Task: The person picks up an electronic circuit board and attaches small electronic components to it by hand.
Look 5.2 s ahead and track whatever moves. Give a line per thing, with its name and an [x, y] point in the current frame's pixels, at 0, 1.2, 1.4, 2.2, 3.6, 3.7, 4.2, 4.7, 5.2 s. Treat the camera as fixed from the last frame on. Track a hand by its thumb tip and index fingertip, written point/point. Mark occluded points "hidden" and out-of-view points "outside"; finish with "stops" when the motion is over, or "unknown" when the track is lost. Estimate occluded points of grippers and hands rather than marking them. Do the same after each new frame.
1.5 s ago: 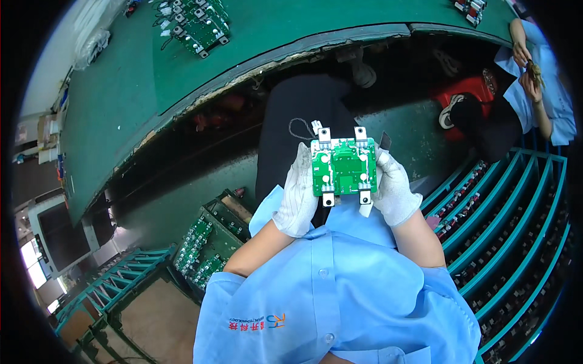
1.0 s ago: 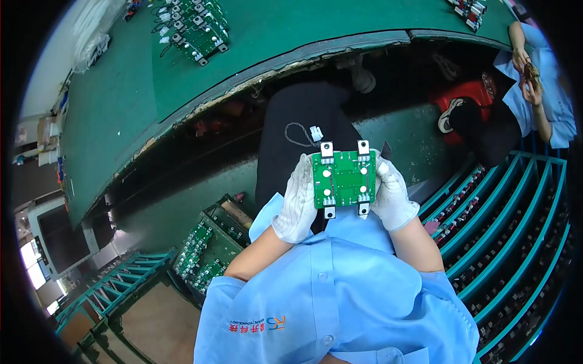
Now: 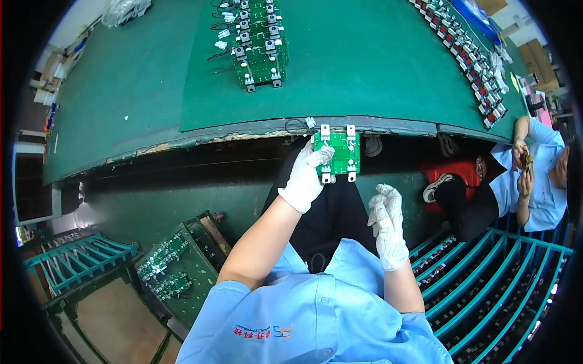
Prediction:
scraper blade with white handle: [377, 207] [335, 125] [333, 125] [336, 128] [340, 126] [340, 125] [338, 127] [344, 121] [333, 128]
right hand: [379, 201]/[379, 188] [339, 127]/[337, 119] [339, 128]/[336, 120] [342, 128]/[340, 121] [344, 126]/[347, 119] [344, 125]/[346, 119] [343, 127]/[346, 120] [346, 122]/[350, 118] [338, 127]/[338, 119]

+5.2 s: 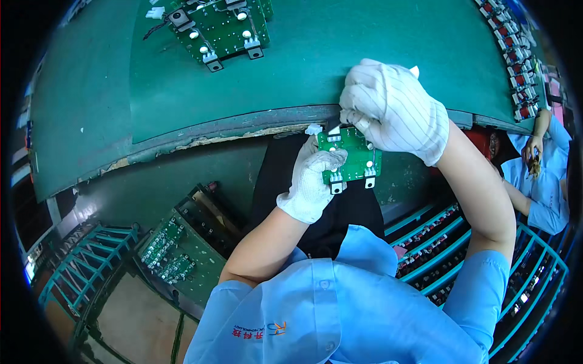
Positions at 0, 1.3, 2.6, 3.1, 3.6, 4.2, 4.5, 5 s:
green circuit board with metal tabs: [350, 154] [341, 150] [343, 189] [343, 189] [346, 186] [348, 188] [349, 193] [349, 194]
scraper blade with white handle: [344, 117] [420, 165] [408, 198] [493, 358] outside [429, 241] [414, 210] [398, 205]
left hand: [337, 154]/[347, 129] [331, 155]/[334, 125] [334, 154]/[351, 164] [334, 155]/[351, 163] [333, 154]/[349, 168] [344, 160]/[360, 168] stops
right hand: [352, 116]/[353, 106] [398, 169]/[421, 147] [419, 187]/[410, 180] [504, 341]/[509, 351] [501, 339]/[507, 350] [449, 227]/[435, 230] [433, 193]/[420, 193] [412, 195]/[398, 201]

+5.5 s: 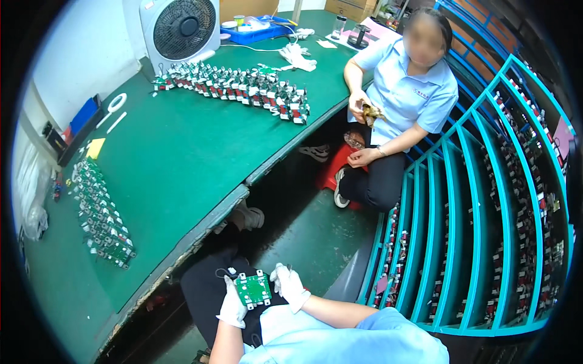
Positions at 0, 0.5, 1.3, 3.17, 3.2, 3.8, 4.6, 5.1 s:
green circuit board with metal tabs: [252, 290] [250, 293] [250, 289] [242, 294] [240, 295] [233, 297] [251, 296] [264, 289]
scraper blade with white handle: [279, 280] [276, 282] [279, 275] [282, 269] [278, 270] [252, 263] [254, 256] [268, 257]
left hand: [223, 274]/[249, 273] [222, 277]/[245, 273] [226, 276]/[246, 275] [214, 282]/[240, 276] [211, 284]/[238, 277] [202, 292]/[227, 282] [213, 287]/[238, 282] [241, 279]/[259, 272]
right hand: [279, 265]/[272, 279] [276, 263]/[270, 278] [276, 261]/[270, 276] [282, 255]/[271, 269] [282, 254]/[271, 268] [256, 263]/[255, 258] [255, 263]/[251, 264] [255, 259]/[247, 269]

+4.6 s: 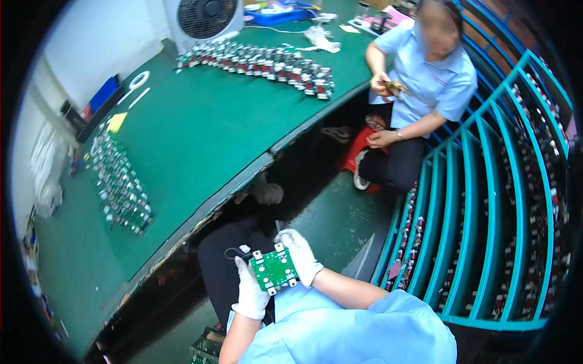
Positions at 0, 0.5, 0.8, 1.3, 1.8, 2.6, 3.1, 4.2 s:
green circuit board with metal tabs: [274, 268] [289, 261] [288, 263] [286, 275] [273, 281] [278, 280] [278, 279] [297, 268]
scraper blade with white handle: [282, 229] [298, 229] [300, 231] [302, 234] [288, 237] [290, 234] [290, 235] [320, 235]
left hand: [237, 256]/[263, 253] [267, 249]/[287, 244] [271, 254]/[282, 250] [258, 261]/[276, 260] [247, 269]/[263, 267] [250, 272]/[263, 264] [247, 263]/[263, 265] [272, 251]/[299, 257]
right hand: [282, 236]/[278, 237] [285, 230]/[275, 240] [292, 225]/[285, 235] [298, 241]/[294, 233] [285, 247]/[283, 242] [285, 243]/[284, 240] [287, 244]/[285, 239] [310, 236]/[304, 243]

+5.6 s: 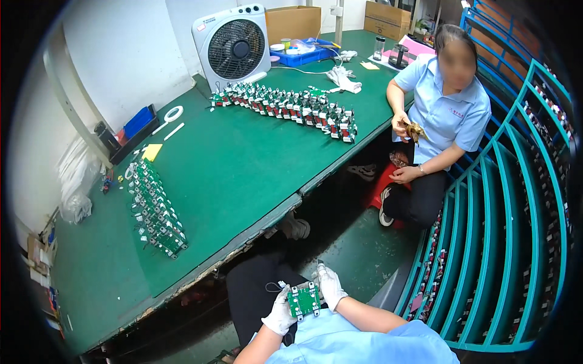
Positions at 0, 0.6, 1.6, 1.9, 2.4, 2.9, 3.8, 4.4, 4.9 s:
green circuit board with metal tabs: [303, 300] [304, 300] [297, 301] [299, 300] [293, 299] [299, 294] [310, 303] [315, 313] [314, 311]
scraper blade with white handle: [320, 268] [320, 268] [318, 257] [321, 261] [315, 260] [323, 265] [306, 288] [312, 301] [312, 300]
left hand: [287, 284]/[310, 284] [287, 284]/[309, 285] [280, 284]/[305, 283] [282, 282]/[307, 283] [272, 280]/[302, 281] [271, 274]/[307, 272] [291, 278]/[322, 284] [300, 285]/[323, 289] [302, 286]/[322, 288]
right hand: [321, 265]/[315, 276] [321, 266]/[314, 276] [316, 261]/[312, 262] [323, 263]/[316, 266] [320, 263]/[318, 264] [323, 271]/[324, 261] [316, 286]/[310, 269] [317, 304]/[308, 289] [317, 303]/[309, 288]

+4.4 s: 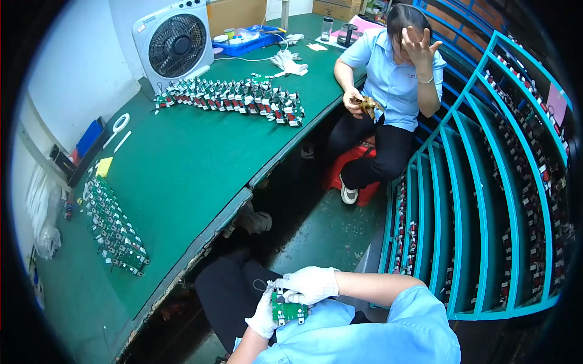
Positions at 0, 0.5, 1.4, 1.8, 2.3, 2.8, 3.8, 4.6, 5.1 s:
green circuit board with metal tabs: [291, 308] [290, 305] [287, 300] [285, 305] [286, 310] [285, 310] [246, 296] [240, 299] [241, 289]
scraper blade with white handle: [283, 297] [283, 295] [287, 279] [280, 293] [278, 297] [277, 296] [276, 299] [267, 293] [277, 279]
left hand: [269, 282]/[293, 282] [271, 282]/[292, 281] [265, 274]/[301, 280] [261, 280]/[290, 278] [261, 281]/[291, 279] [258, 282]/[290, 282] [207, 297]/[239, 268] [203, 307]/[224, 273] [210, 294]/[228, 263]
right hand: [289, 299]/[277, 285] [289, 298]/[278, 283] [293, 276]/[284, 255] [289, 288]/[273, 274] [286, 290]/[271, 283] [285, 293]/[269, 285] [282, 302]/[278, 289] [272, 302]/[267, 287] [280, 287]/[278, 275]

